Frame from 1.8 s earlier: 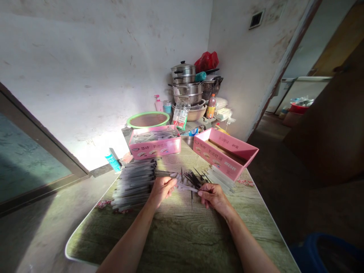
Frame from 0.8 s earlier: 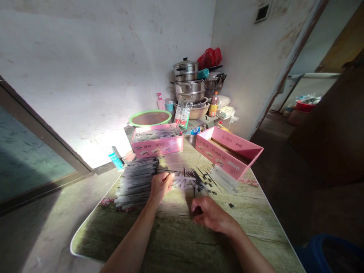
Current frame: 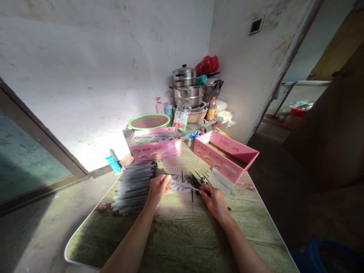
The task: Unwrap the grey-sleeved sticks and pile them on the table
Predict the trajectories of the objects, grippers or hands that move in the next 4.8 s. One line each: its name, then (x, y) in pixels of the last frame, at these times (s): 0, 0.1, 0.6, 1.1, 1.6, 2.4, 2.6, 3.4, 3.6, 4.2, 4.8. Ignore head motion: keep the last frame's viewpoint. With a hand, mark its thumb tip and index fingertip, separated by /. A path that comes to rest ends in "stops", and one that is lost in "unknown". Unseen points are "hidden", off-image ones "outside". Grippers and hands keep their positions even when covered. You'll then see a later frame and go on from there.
grey-sleeved stick: (183, 184) (169, 175) (183, 187) (176, 183) (167, 181) (131, 190) (132, 191) (137, 188) (138, 187) hidden hidden
left hand: (170, 176)/(169, 186) (162, 172)/(164, 180) (173, 178)/(173, 185) (175, 181)/(177, 179) (165, 178)/(167, 181) (119, 191)/(116, 194) (119, 192)/(117, 195) (124, 190)/(125, 192) (126, 190)/(127, 189) (144, 188)/(145, 185) (156, 186)/(158, 183)
right hand: (201, 191)/(200, 194) (205, 189)/(204, 193) (201, 189)/(198, 187) (211, 185)/(212, 188) (220, 184)/(222, 184) (220, 183)/(221, 183) stops

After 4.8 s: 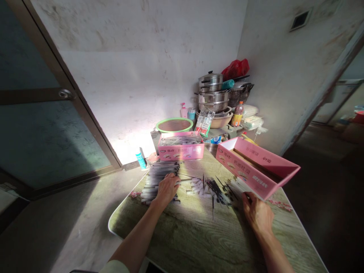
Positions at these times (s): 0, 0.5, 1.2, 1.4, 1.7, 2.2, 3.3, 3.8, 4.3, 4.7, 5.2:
left hand: (178, 185)/(180, 184) (180, 181)/(183, 181) (207, 194)/(210, 195) (207, 194)/(209, 195) (206, 193)/(208, 195) (203, 193)/(205, 193) (201, 191)/(203, 193) (201, 191)/(203, 193) (200, 190)/(203, 192) stops
right hand: (244, 195)/(244, 196) (240, 193)/(239, 194) (233, 192)/(230, 199) (234, 191)/(232, 202) (234, 191)/(236, 207) (232, 191)/(233, 206) (229, 196)/(230, 200) (231, 193)/(235, 206) (230, 194)/(231, 200) (233, 194)/(235, 198) (230, 192)/(227, 191)

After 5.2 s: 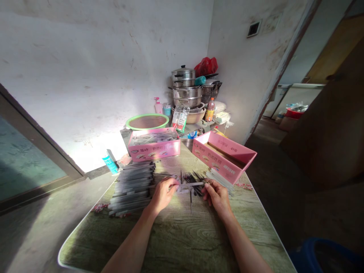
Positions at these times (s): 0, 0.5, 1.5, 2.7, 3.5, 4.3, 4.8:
grey-sleeved stick: (191, 184) (192, 187) (197, 185) (189, 183) (183, 183) (179, 187) (180, 188)
left hand: (177, 186)/(179, 187) (178, 187)/(181, 186) (173, 183)/(177, 179) (174, 180)/(175, 179) (173, 178)/(173, 179) (180, 188)/(183, 187) (180, 188)/(183, 188)
right hand: (205, 184)/(203, 183) (206, 185)/(206, 189) (209, 183)/(210, 187) (206, 186)/(204, 188) (204, 187)/(199, 185) (226, 183)/(226, 184) (226, 186)/(226, 188)

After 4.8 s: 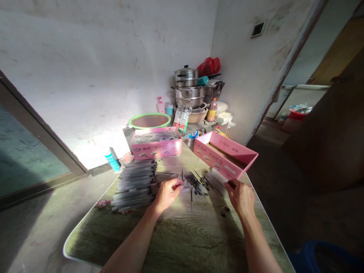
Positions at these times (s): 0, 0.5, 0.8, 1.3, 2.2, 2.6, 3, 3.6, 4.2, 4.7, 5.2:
grey-sleeved stick: (181, 187) (181, 187) (181, 187) (182, 188) (184, 189) (183, 189) (182, 189) (161, 179) (134, 185) hidden hidden
bunch of clear plastic wrappers: (218, 180) (218, 180) (218, 180) (218, 178) (228, 190) (231, 193) (234, 196) stops
left hand: (182, 187)/(184, 186) (182, 187)/(184, 187) (182, 187)/(185, 187) (183, 188)/(186, 188) (183, 189)/(186, 189) (183, 189)/(186, 190) (182, 188)/(186, 189) (161, 177)/(165, 177) (122, 188)/(126, 188) (139, 184)/(143, 184) (157, 188)/(158, 188)
right hand: (227, 186)/(227, 188) (228, 212)/(225, 210) (214, 195)/(211, 195) (216, 181)/(211, 173) (225, 193)/(217, 184) (225, 196)/(219, 185) (211, 178)/(209, 172) (200, 185)/(199, 179) stops

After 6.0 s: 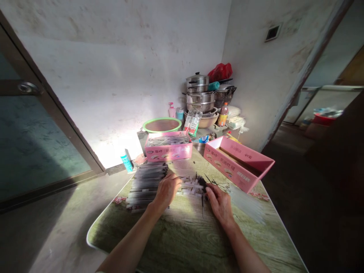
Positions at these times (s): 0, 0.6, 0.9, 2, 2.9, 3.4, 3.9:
left hand: (180, 184)/(182, 188) (186, 185)/(189, 183) (188, 190)/(191, 188) (187, 190)/(190, 189) (187, 190)/(190, 189) (187, 190)/(190, 189) (185, 188)/(188, 186)
right hand: (208, 189)/(205, 185) (213, 187)/(211, 187) (212, 188)/(210, 187) (213, 185)/(214, 196) (212, 187)/(214, 197) (213, 186)/(214, 197) (211, 191)/(210, 191)

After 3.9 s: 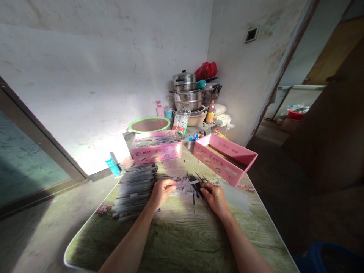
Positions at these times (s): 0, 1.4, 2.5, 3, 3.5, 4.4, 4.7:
grey-sleeved stick: (187, 184) (185, 184) (186, 191) (180, 187) (181, 187) (141, 183) (140, 189)
left hand: (176, 188)/(178, 186) (174, 187)/(177, 186) (180, 191)/(182, 190) (176, 185)/(180, 184) (180, 187)/(186, 189) (146, 181)/(146, 183) (137, 189)/(133, 191)
right hand: (201, 188)/(200, 188) (211, 181)/(212, 188) (194, 192)/(190, 190) (212, 184)/(208, 182) (240, 191)/(235, 188) (210, 186)/(209, 187) (209, 186)/(209, 186)

